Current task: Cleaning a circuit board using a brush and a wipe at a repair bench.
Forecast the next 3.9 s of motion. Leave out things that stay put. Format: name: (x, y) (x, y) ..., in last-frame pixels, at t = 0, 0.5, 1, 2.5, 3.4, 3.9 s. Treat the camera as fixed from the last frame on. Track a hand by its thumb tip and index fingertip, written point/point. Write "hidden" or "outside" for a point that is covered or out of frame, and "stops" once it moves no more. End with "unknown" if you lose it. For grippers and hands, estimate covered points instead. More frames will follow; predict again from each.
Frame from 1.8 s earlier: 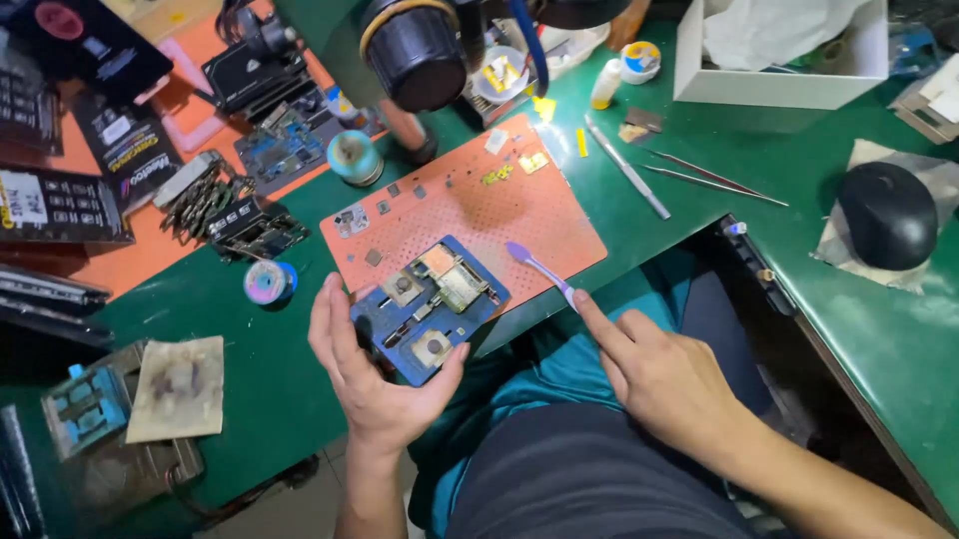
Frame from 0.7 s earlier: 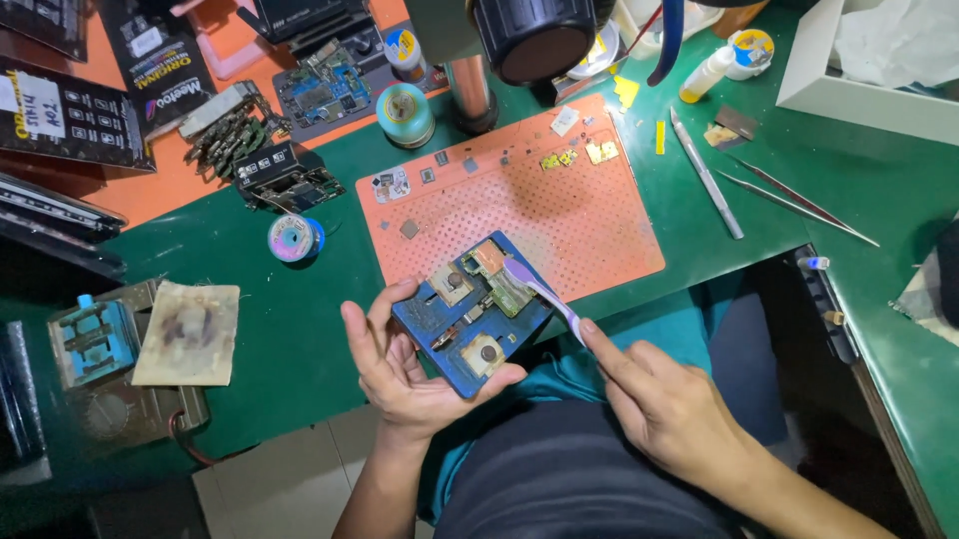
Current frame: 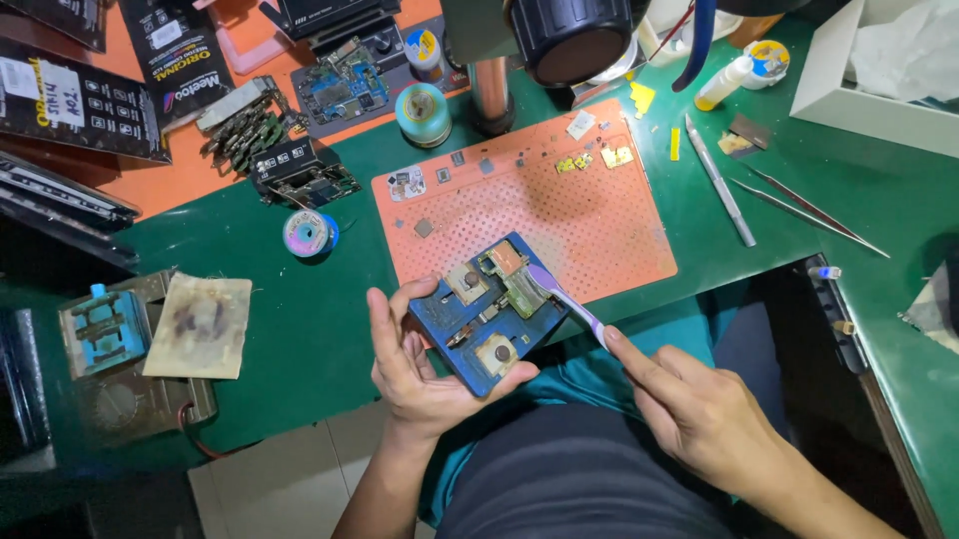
small green circuit board: (515, 280) (517, 278) (520, 277) (516, 280) (526, 306) (519, 286)
purple and white toothbrush: (595, 325) (592, 324) (582, 310) (597, 305) (619, 307) (602, 324)
left hand: (534, 371)/(370, 296) (533, 366)/(369, 297) (534, 367)/(370, 297) (528, 369)/(368, 296) (485, 386)/(370, 243) (520, 377)/(360, 288)
right hand: (638, 383)/(614, 336) (631, 383)/(612, 336) (625, 376)/(604, 325) (652, 361)/(620, 313) (675, 338)/(630, 306) (648, 386)/(625, 335)

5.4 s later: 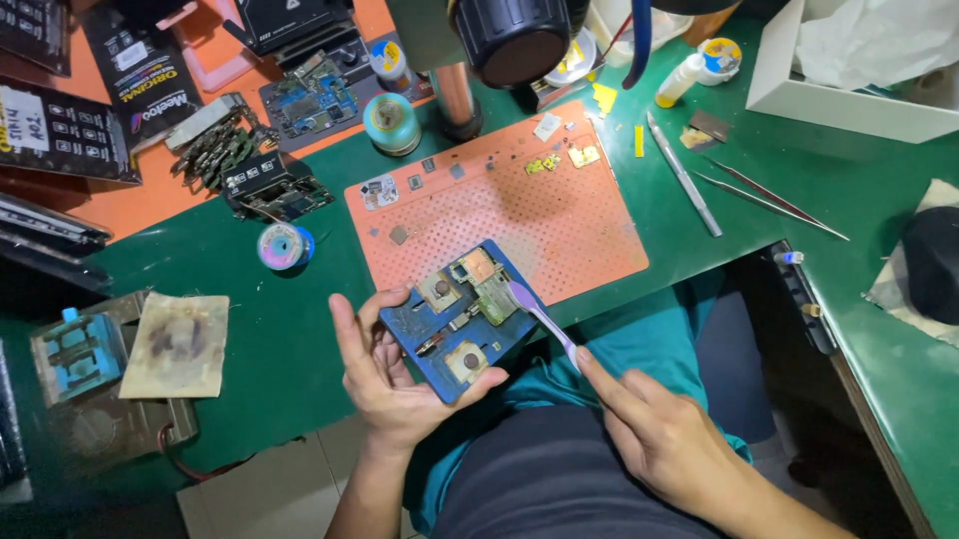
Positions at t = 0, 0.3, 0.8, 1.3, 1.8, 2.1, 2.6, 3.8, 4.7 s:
blue circuit board holder: (463, 319) (461, 320) (461, 320) (462, 321) (466, 319) (465, 319) (464, 318) (469, 320) (468, 286)
purple and white toothbrush: (566, 343) (563, 335) (551, 317) (549, 312) (568, 349) (570, 351) (548, 319) (560, 322) (764, 187)
left hand: (501, 374)/(334, 301) (500, 373)/(334, 300) (497, 377)/(336, 298) (500, 376)/(340, 299) (502, 372)/(338, 302) (502, 372)/(338, 302) (501, 374)/(337, 298) (501, 376)/(341, 297) (402, 323)/(396, 296)
right hand: (608, 409)/(585, 358) (611, 405)/(582, 348) (596, 391)/(569, 331) (593, 385)/(565, 324) (609, 418)/(585, 364) (610, 417)/(588, 364) (590, 385)/(568, 334) (615, 384)/(577, 330) (803, 216)/(836, 176)

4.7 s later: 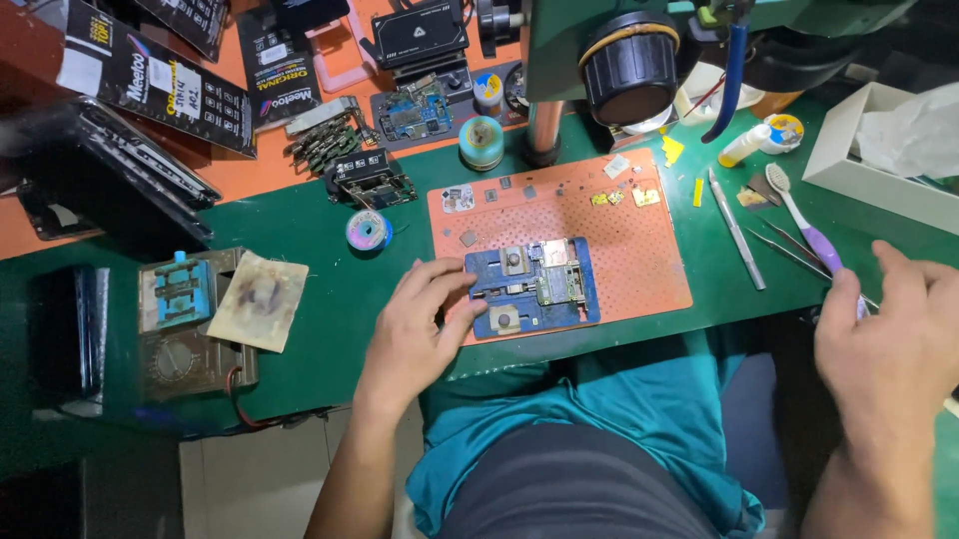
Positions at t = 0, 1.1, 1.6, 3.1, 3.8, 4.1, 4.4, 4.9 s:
blue circuit board holder: (530, 287) (526, 285) (536, 289) (510, 312) (354, 355) (348, 349) (303, 337) (294, 302)
small green circuit board: (557, 273) (572, 268) (572, 268) (642, 320) (519, 319) (513, 335) (513, 335) (528, 322)
purple and white toothbrush: (817, 243) (845, 234) stops
stained beige cloth pad: (259, 301) (259, 301) (259, 301) (259, 301) (259, 301) (248, 296) (212, 332) (371, 308)
left hand: (479, 303)/(475, 280) (697, 224)/(712, 242) (520, 264)/(495, 195) (525, 368)/(487, 233) (227, 347)/(169, 333) (191, 352)/(180, 355) (123, 410)/(104, 407) (329, 351)/(312, 345)
right hand: (851, 273)/(886, 241) (828, 255)/(824, 275) (615, 321)/(623, 266) (644, 368)/(675, 308) (474, 392)/(493, 322) (366, 421)/(368, 355) (324, 403)/(318, 343) (523, 341)/(555, 291)

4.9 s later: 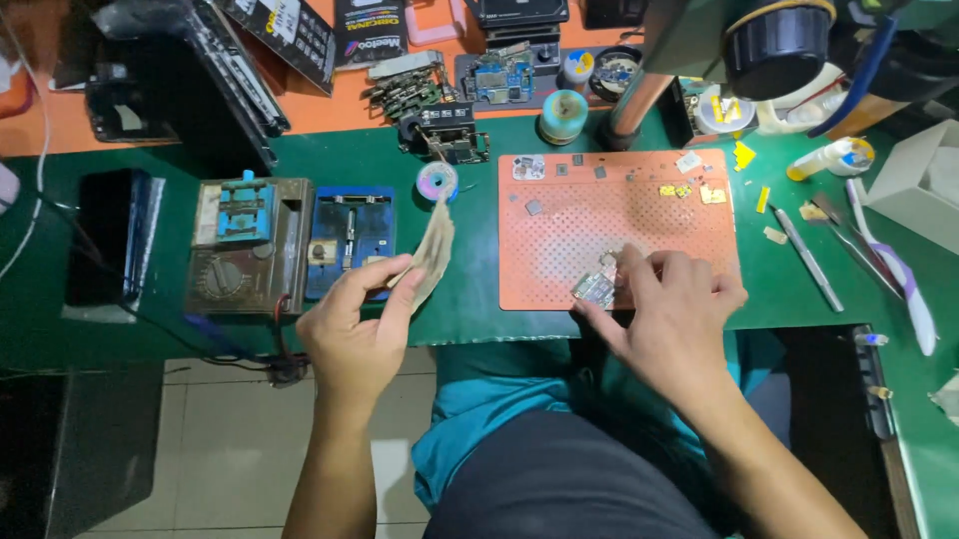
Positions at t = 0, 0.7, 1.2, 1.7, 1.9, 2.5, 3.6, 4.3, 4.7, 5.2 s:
small green circuit board: (599, 281) (749, 311) (640, 257) (664, 261) (671, 263) outside outside outside outside outside
stained beige cloth pad: (432, 255) (643, 258) (657, 247) stops
left hand: (417, 272)/(405, 261) (623, 252)/(623, 209) (589, 275)/(589, 234) (639, 284)/(664, 229) (673, 274)/(674, 275) outside outside outside outside outside
right hand: (587, 303)/(628, 258) (715, 339)/(767, 314) (642, 302)/(698, 273) outside outside outside outside outside outside outside

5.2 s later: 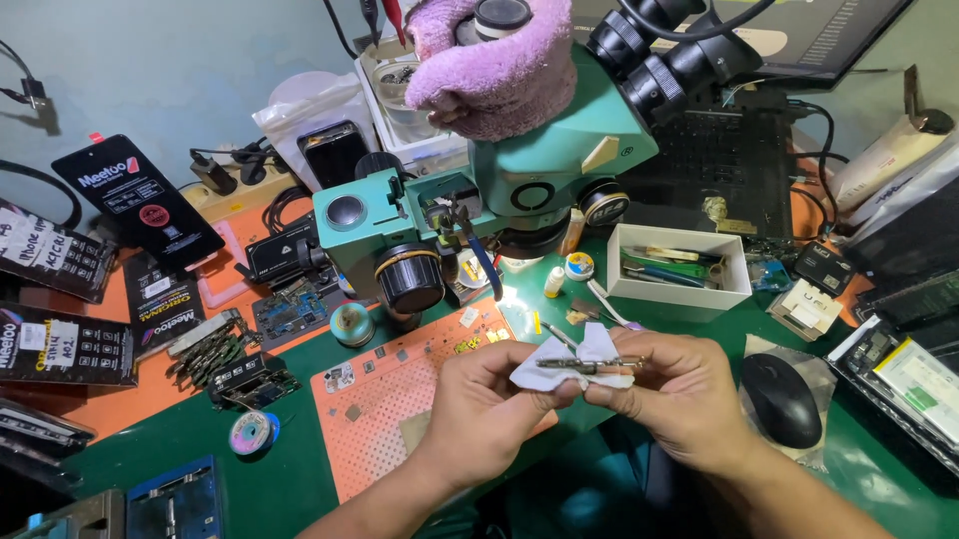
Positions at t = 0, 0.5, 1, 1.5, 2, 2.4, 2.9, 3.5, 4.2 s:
small green circuit board: (592, 364) (574, 349) (573, 329) (553, 399) (520, 409) (436, 426) (426, 428) stops
white wipe: (574, 364) (564, 359) (569, 354) (575, 406) (548, 419) (530, 432) (428, 424) (429, 438) (672, 345)
left hand: (571, 386)/(567, 367) (569, 384)/(521, 317) (551, 374)/(525, 304) (550, 449)/(564, 352) (530, 446)/(524, 359) (435, 467)/(433, 371) (422, 465)/(420, 368) stops
right hand: (592, 396)/(594, 375) (584, 383)/(579, 364) (602, 363)/(593, 339) (573, 409)/(571, 411) (560, 411)/(556, 426) (533, 444)/(533, 423) (444, 446)/(432, 430) (447, 456)/(428, 450) (685, 355)/(685, 358)

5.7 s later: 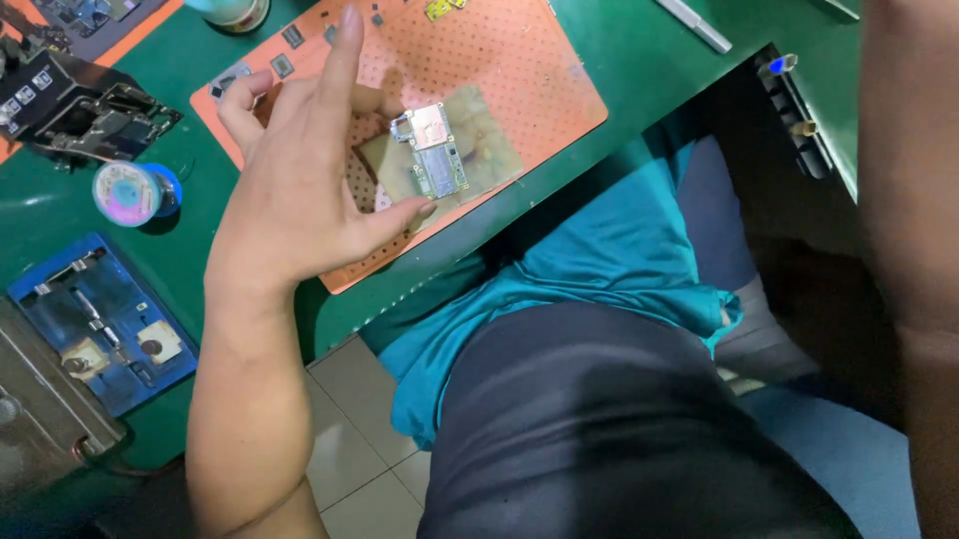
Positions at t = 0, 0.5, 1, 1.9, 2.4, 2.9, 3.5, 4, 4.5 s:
small green circuit board: (432, 150) (421, 145) (418, 160) (401, 176) (419, 200) (406, 204) (400, 202) (404, 185) (404, 184)
purple and white toothbrush: hidden hidden hidden (548, 179) hidden hidden (531, 173) (531, 218) (526, 220)
left hand: (432, 206)/(349, 30) (440, 206)/(325, 20) (440, 213)/(312, 22) (444, 210)/(249, 153) (458, 231)/(270, 180) (446, 237)/(244, 178) (439, 243)/(251, 175) (450, 220)/(240, 161) (449, 222)/(233, 154)

